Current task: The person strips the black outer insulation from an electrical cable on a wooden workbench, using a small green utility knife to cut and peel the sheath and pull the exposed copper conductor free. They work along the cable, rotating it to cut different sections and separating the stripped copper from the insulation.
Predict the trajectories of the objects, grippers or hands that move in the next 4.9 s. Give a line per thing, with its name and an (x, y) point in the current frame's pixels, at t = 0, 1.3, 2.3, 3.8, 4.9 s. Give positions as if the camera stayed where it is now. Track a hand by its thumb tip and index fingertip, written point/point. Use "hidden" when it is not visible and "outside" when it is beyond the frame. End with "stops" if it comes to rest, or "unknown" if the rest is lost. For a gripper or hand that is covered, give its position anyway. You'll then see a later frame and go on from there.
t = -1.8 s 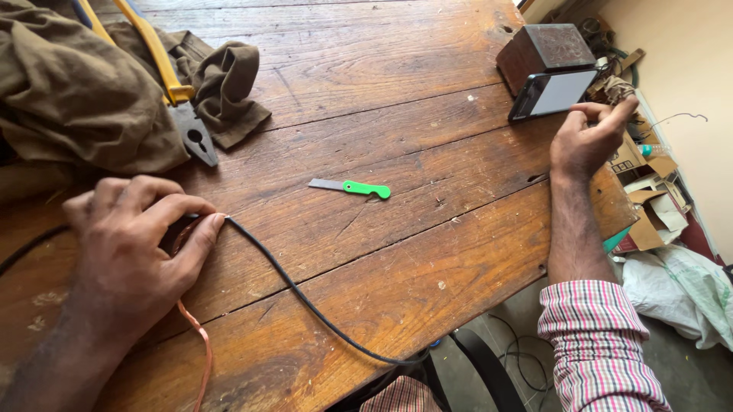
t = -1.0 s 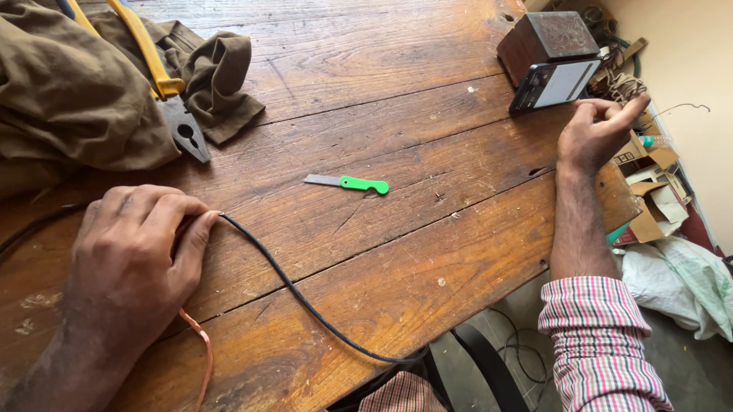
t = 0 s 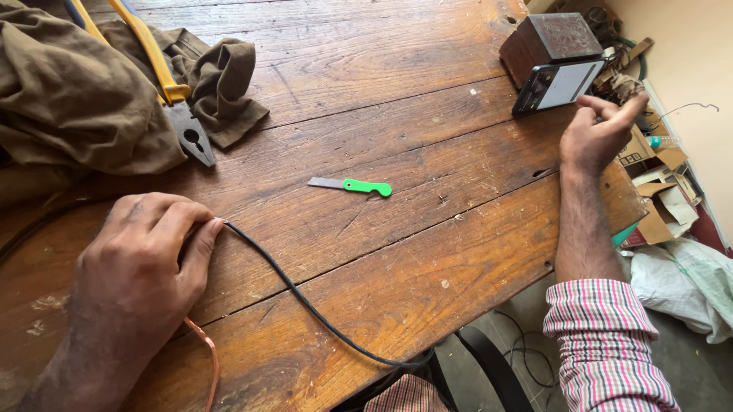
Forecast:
black cable with a copper-coloured strand: (234, 229) (225, 223) (239, 182) (248, 194) (255, 202)
left hand: (221, 229)/(201, 222) (212, 223)/(195, 218) (227, 180)/(211, 176) (238, 193)/(208, 202) (249, 197)/(220, 197)
right hand: (598, 106)/(656, 80) (554, 105)/(564, 80) (548, 96)/(549, 80) (562, 101)/(611, 87) (551, 99)/(569, 74)

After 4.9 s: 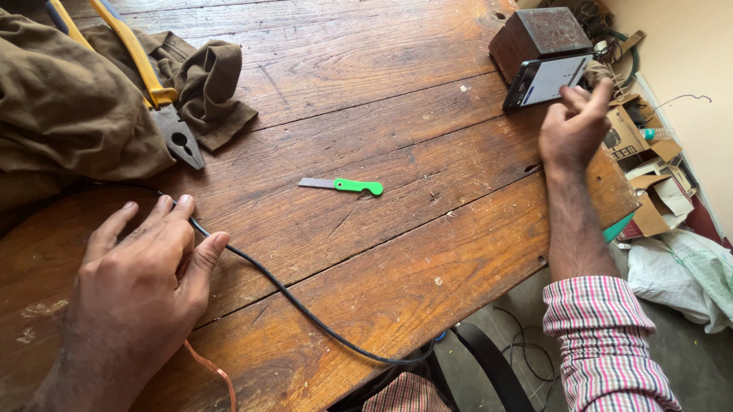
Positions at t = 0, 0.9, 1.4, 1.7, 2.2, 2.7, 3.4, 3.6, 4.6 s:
black cable with a copper-coloured strand: (231, 248) (225, 248) (206, 274) (218, 274) (228, 333) (175, 295) (128, 342) (119, 327) (15, 259)
left hand: (222, 244)/(188, 245) (212, 244)/(186, 254) (168, 295)/(188, 258) (157, 262)/(147, 237) (177, 215)/(178, 244) (152, 206)/(136, 275) (66, 222)/(46, 299) (101, 254)/(65, 285) outside
right hand: (575, 102)/(596, 73) (574, 94)/(586, 64) (237, 295)/(217, 235) (200, 302)/(187, 247) (190, 323)/(190, 294) outside outside outside (47, 313)/(55, 232)

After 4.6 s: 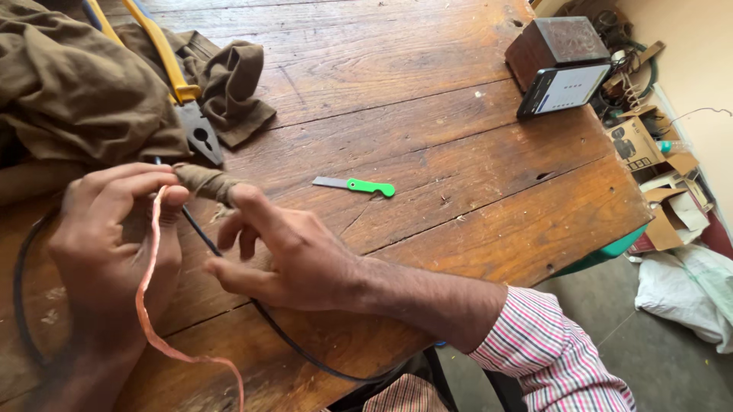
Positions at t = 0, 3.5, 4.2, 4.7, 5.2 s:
black cable with a copper-coloured strand: (195, 227) (97, 234) (84, 230) (85, 233) (73, 224)
left hand: (173, 188)/(168, 187) (70, 210)/(75, 208) (66, 209)/(71, 200) (82, 209)/(72, 204) (74, 199)/(61, 189)

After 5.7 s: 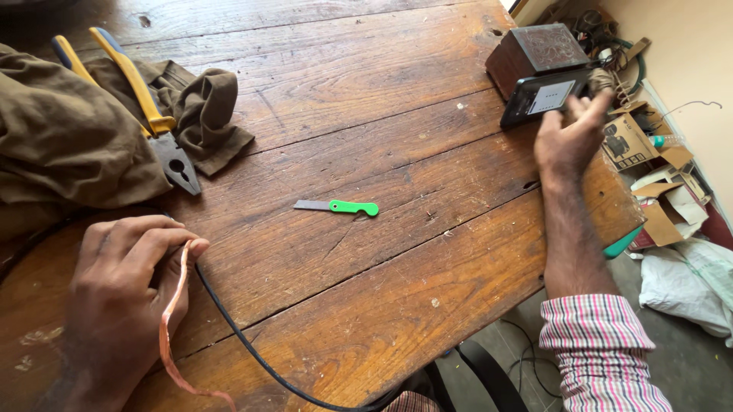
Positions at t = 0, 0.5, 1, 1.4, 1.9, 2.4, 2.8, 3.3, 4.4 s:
black cable with a copper-coloured strand: (200, 275) (208, 275) (215, 279) (211, 279) (220, 301) (136, 263) (37, 296) (60, 276) (65, 231)
left hand: (199, 248)/(188, 239) (208, 247)/(196, 239) (214, 251)/(202, 243) (211, 253)/(196, 245) (209, 257)/(202, 244) (129, 240)/(134, 228) (24, 268)/(35, 255) (39, 251)/(64, 238) (57, 224)/(47, 224)
right hand: (564, 114)/(602, 81) (569, 115)/(615, 90) (582, 109)/(596, 94) (579, 113)/(588, 96) (571, 117)/(579, 95) (244, 217)/(251, 195) (103, 358)/(111, 300) (123, 290)/(104, 241) (138, 227)/(133, 207)

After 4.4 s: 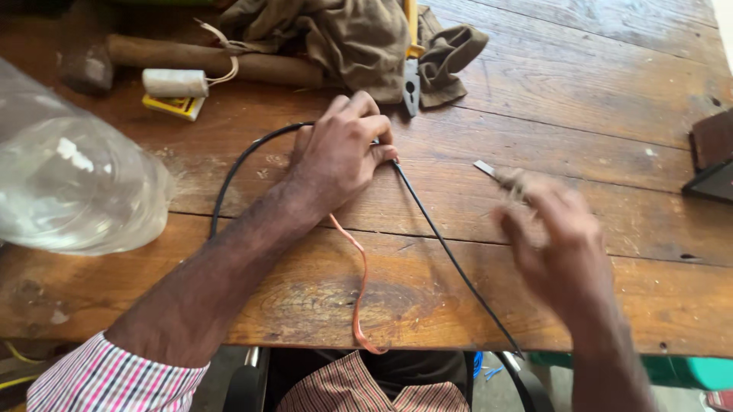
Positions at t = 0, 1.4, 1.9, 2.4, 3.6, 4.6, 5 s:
black cable with a copper-coloured strand: (399, 169) (406, 115) (395, 128) (385, 139) (396, 132) (387, 127) (390, 128)
small green utility knife: (488, 169) (469, 208) hidden hidden (429, 138) (411, 139) (414, 144)
left hand: (399, 157)/(383, 151) (386, 114)/(388, 109) unknown
right hand: (500, 212)/(513, 183) (476, 211)/(481, 167) unknown

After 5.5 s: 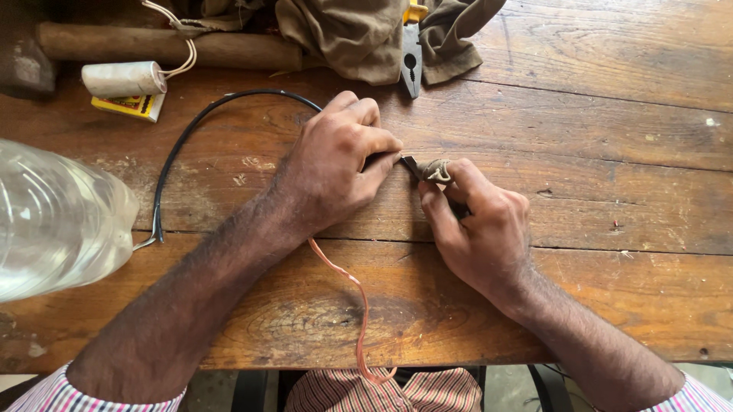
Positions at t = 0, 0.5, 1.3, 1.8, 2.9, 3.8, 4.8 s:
black cable with a copper-coloured strand: (403, 161) (405, 163) (404, 165) (417, 179) (437, 187) (432, 189) (441, 203)
small green utility knife: (438, 187) (445, 186) (443, 195) hidden (480, 211) (468, 218) (480, 231)
left hand: (396, 159)/(394, 150) (395, 162)/(393, 152) (395, 160)/(394, 151) (402, 168)/(396, 154) (427, 175)/(425, 171) (399, 181)/(428, 155) (434, 194)/(435, 190)
right hand: (427, 186)/(435, 176) (437, 183)/(446, 177) (429, 187)/(437, 174) (449, 169)/(454, 153) (465, 211)/(478, 195) (458, 219)/(462, 209) (471, 230)/(475, 221)

